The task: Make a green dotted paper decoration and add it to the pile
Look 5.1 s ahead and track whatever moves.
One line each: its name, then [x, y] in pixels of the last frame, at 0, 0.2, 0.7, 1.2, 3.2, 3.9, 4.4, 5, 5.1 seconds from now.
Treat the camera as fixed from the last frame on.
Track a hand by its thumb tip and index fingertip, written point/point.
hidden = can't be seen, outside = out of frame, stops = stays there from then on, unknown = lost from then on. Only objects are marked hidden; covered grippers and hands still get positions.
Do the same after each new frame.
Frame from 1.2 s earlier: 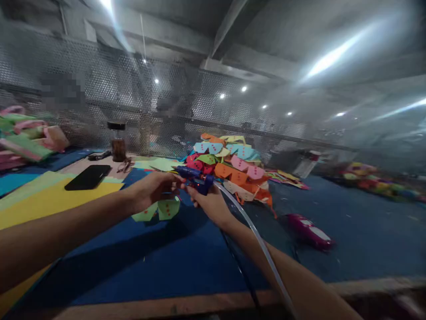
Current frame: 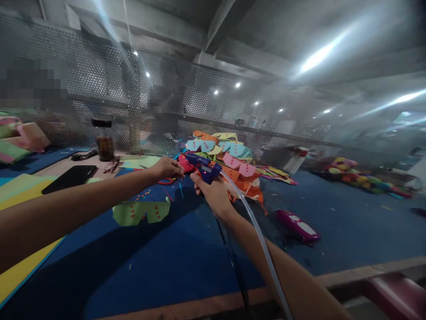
blue hot glue gun: [206, 168] [207, 169] [213, 178] [207, 193] [202, 200] [200, 204] hidden hidden hidden
green paper glasses with orange dots: [142, 212] [142, 212] [142, 212] [142, 212] [140, 189] [144, 196] [149, 208] [142, 209] [143, 209]
left hand: [187, 169]/[186, 167] [191, 169]/[190, 167] [164, 169]/[159, 173] [130, 191]/[130, 195] [123, 184]/[119, 189] [126, 189]/[122, 196] [129, 194]/[127, 202] [126, 190]/[125, 199] [125, 189]/[125, 197]
right hand: [191, 173]/[194, 176] [193, 173]/[195, 178] [202, 183]/[204, 185] [207, 203]/[207, 192] [203, 208]/[202, 198] [204, 215]/[202, 201] [178, 196]/[168, 194] [174, 201]/[172, 201] [174, 201]/[172, 202]

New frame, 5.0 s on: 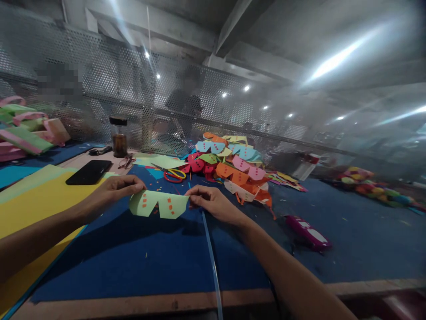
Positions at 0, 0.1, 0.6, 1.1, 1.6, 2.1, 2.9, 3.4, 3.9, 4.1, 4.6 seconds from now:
green paper glasses with orange dots: [158, 204] [158, 204] [156, 209] [154, 213] [157, 209] [160, 208] [160, 208] [161, 207] [162, 210] stops
left hand: [144, 185]/[142, 193] [143, 184]/[142, 192] [152, 196]/[153, 201] [153, 203]/[152, 207] [157, 199]/[160, 200] [173, 204]/[169, 210] [176, 200]/[177, 205] [173, 202]/[175, 208] [177, 205]/[178, 210] [177, 206]/[178, 211] [177, 208]/[178, 214]
right hand: [188, 198]/[185, 199] [188, 198]/[186, 199] [188, 201]/[180, 202] [185, 202]/[178, 204] [183, 200]/[182, 203] [182, 202]/[183, 204] [183, 199]/[184, 203] [187, 193]/[185, 201] [180, 203]/[184, 208] [180, 202]/[184, 209] [178, 207]/[183, 211]

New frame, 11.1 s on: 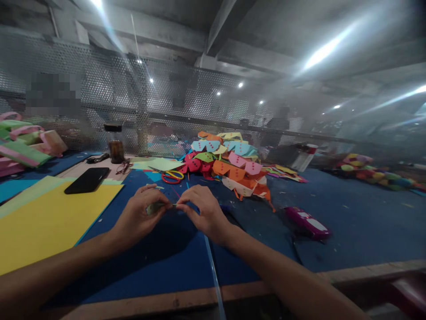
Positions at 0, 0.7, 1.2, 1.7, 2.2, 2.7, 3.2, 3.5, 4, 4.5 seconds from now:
green paper glasses with orange dots: [156, 208] [156, 203] [155, 204] [160, 201] [159, 193] [155, 202] [158, 218] [160, 239] [148, 265] [146, 269]
left hand: [169, 204]/[169, 208] [170, 201]/[168, 206] [171, 202]/[168, 206] [160, 183]/[162, 187] [148, 173]/[148, 175] [154, 177]/[153, 176] [160, 188]/[161, 185] [167, 200]/[169, 196] [176, 207]/[173, 207] [175, 210]/[173, 212]
right hand: [176, 206]/[179, 206] [179, 201]/[179, 200] [178, 203]/[179, 200] [182, 197]/[183, 199] [186, 194]/[186, 196] [181, 203]/[181, 204] [190, 188]/[183, 198] [183, 198]/[181, 195] [178, 205]/[180, 207] [176, 208]/[178, 209]

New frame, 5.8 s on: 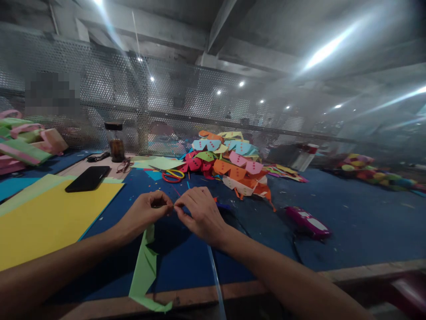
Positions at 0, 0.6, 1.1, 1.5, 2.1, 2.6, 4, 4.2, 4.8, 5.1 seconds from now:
green paper glasses with orange dots: [144, 268] [145, 269] [142, 269] [143, 268] [143, 270] [140, 270] [166, 252] [168, 252] [168, 261] [163, 255]
left hand: [173, 208]/[172, 211] [174, 208]/[170, 212] [173, 208]/[171, 212] [172, 207]/[171, 211] [172, 207]/[171, 211] [172, 207]/[170, 212] [173, 200]/[176, 201] [174, 202]/[176, 200] [175, 203]/[176, 201] [170, 198]/[171, 195]
right hand: [176, 206]/[177, 208] [177, 210]/[175, 209] [177, 201]/[177, 205] [174, 208]/[173, 206] [175, 208]/[176, 208] [177, 208]/[177, 209] [178, 199]/[179, 204] [178, 199]/[179, 203] [177, 197]/[180, 202] [181, 194]/[180, 193]

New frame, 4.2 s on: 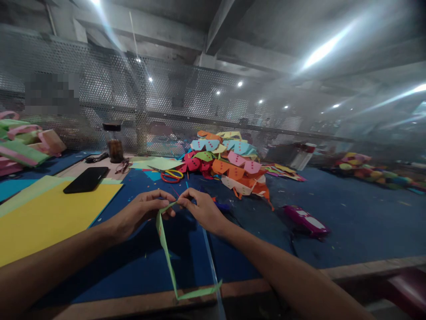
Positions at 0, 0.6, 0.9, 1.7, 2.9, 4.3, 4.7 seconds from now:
green paper glasses with orange dots: [166, 252] [167, 261] [162, 255] [150, 199] [151, 200] [160, 202] [159, 204]
left hand: [172, 202]/[175, 201] [173, 203]/[174, 201] [168, 198]/[170, 195] [140, 176]/[143, 174] [142, 178]/[145, 176] [149, 180]/[150, 181] [150, 181]/[151, 181]
right hand: [177, 199]/[178, 203] [176, 197]/[178, 202] [179, 194]/[178, 193] [188, 187]/[183, 190] [182, 194]/[182, 198] [186, 189]/[186, 194] [185, 191]/[186, 197]

